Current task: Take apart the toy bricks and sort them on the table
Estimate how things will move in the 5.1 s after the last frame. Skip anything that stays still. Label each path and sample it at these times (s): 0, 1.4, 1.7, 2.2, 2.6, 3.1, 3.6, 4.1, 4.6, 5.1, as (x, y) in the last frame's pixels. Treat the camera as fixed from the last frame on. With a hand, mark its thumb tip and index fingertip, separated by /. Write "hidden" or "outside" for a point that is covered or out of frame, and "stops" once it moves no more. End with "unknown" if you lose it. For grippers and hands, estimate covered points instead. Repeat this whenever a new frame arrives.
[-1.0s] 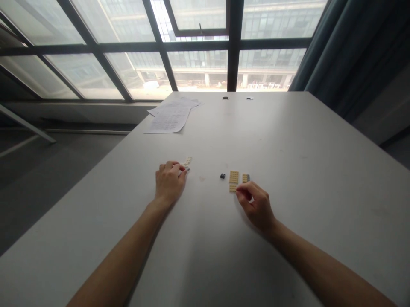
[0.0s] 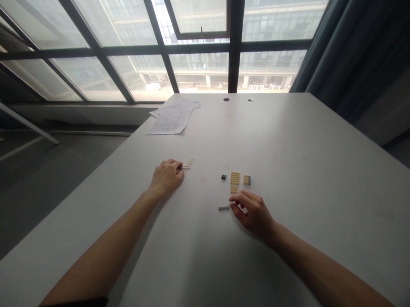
bunch of long white bricks: (190, 161) (190, 161) (194, 160) (198, 158) (195, 156) (201, 157) (235, 185) (235, 191) stops
small white brick: (186, 167) (186, 167) (186, 167) (186, 167) (186, 167) (186, 167) (186, 167) (186, 167) (186, 167) (197, 165)
left hand: (182, 171)/(182, 167) (187, 165)/(184, 162) (194, 159)/(189, 161) (197, 160)/(197, 161) (186, 159)/(191, 154) (203, 157)/(203, 159) (233, 189)/(231, 187) (231, 190)/(235, 188) (225, 185)/(227, 185) (199, 177)/(193, 163)
right hand: (234, 205)/(231, 204) (232, 205)/(230, 205) (230, 209)/(227, 209) (234, 205)/(228, 206) (234, 204)/(229, 204) (234, 202)/(230, 201) (243, 195)/(243, 186) (242, 194)/(240, 190) (243, 194)/(242, 196) (242, 192)/(242, 195)

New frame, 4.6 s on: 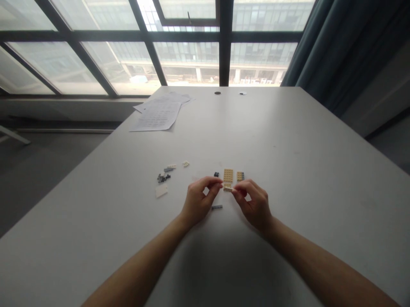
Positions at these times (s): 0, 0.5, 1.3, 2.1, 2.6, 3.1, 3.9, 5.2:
bunch of long white bricks: (227, 188) (229, 186) (229, 187) (227, 189) (226, 192) (226, 191) (228, 189) (239, 194)
small white brick: (186, 164) (187, 163) hidden hidden (209, 177) stops
left hand: (218, 183)/(220, 183) (190, 175)/(183, 161) (213, 179)/(214, 176) (221, 188)/(219, 184) (220, 188)/(226, 186) (219, 188)/(226, 185) (227, 191)/(222, 190) (215, 210)/(216, 203)
right hand: (236, 191)/(235, 194) (235, 189)/(235, 192) (235, 190)/(234, 191) (235, 195)/(234, 192) (229, 200)/(231, 202) (231, 200)/(232, 201) (236, 193)/(235, 193) (240, 200)/(241, 190)

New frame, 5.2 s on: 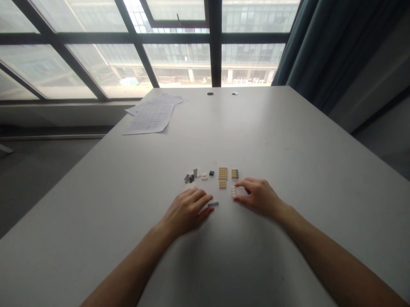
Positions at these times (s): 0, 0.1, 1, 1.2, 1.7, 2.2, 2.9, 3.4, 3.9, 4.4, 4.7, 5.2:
long white brick: hidden hidden hidden hidden hidden hidden hidden hidden hidden (209, 168) (221, 181) (223, 185)
left hand: (211, 209)/(212, 201) (212, 209)/(212, 203) (214, 207)/(212, 209) (214, 207)/(211, 209) (197, 188)/(198, 186) (200, 177)/(197, 171) (198, 178)/(198, 167) (198, 178)/(200, 171) (200, 176)/(201, 172) (208, 173)/(208, 169) (217, 183)/(226, 183) (222, 188)/(226, 187)
right hand: (235, 198)/(236, 188) (235, 198)/(235, 189) (234, 196)/(234, 188) (234, 196)/(234, 188) (233, 196)/(233, 188) (235, 193)/(234, 187) (234, 197)/(232, 188) (234, 196)/(232, 188) (233, 197)/(232, 188) (233, 194)/(232, 185) (232, 193)/(232, 180) (230, 192)/(229, 182)

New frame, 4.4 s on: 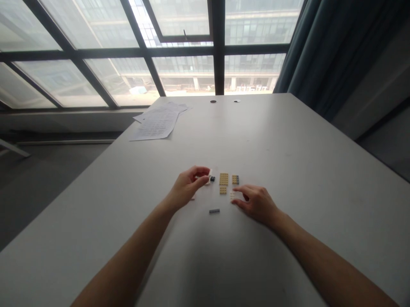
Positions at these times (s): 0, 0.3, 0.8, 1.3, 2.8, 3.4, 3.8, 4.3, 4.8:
long gray brick: (198, 178) (198, 178) (198, 178) (198, 178) (198, 178) (197, 178) (197, 178) (201, 170) (213, 173)
long white brick: (210, 173) (222, 186) (223, 190) (229, 203) (231, 199) stops
left hand: (209, 178)/(210, 174) (217, 188)/(226, 189) (222, 193)/(226, 193) (227, 207)/(227, 198) (229, 199)/(226, 190) (198, 177)/(197, 177) (197, 177)/(196, 177) (203, 172)/(201, 168) (215, 175)/(212, 172)

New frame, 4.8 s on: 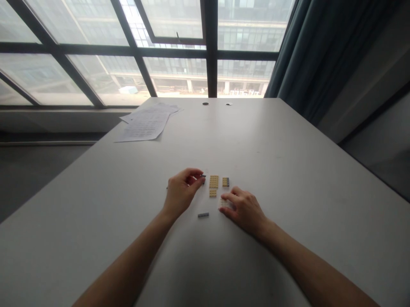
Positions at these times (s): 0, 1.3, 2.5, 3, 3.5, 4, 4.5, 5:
long gray brick: (202, 177) hidden (239, 182) stops
bunch of long white bricks: (226, 203) (246, 183) stops
long white brick: (222, 203) hidden hidden hidden (242, 183) stops
left hand: (204, 178)/(201, 175) (239, 179)/(241, 179) (237, 184)/(240, 182) (237, 183)/(241, 182) (221, 176)/(223, 167) (203, 206)/(205, 202) stops
right hand: (221, 208)/(222, 199) (242, 186)/(242, 180) (242, 186)/(243, 180) (242, 186)/(243, 179) (242, 187)/(242, 176) (239, 188)/(237, 180) (243, 188)/(243, 177) (246, 188)/(243, 179)

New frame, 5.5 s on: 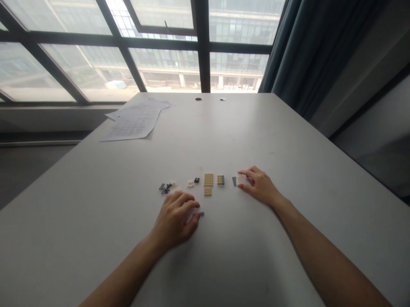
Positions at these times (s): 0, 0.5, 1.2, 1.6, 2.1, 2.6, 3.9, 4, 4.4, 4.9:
long gray brick: (200, 214) (205, 216) (210, 222) (235, 179) (231, 181) stops
left hand: (196, 213)/(199, 209) (202, 214)/(203, 217) (211, 215)/(205, 216) (212, 217)/(209, 222) stops
right hand: (240, 183)/(238, 174) (224, 203)/(221, 197) (211, 228)/(209, 219) (234, 185)/(233, 176) (232, 186)/(231, 179) (233, 185)/(231, 178) (238, 188)/(236, 176) (239, 187)/(236, 177) (239, 185)/(237, 178) (243, 186)/(240, 177)

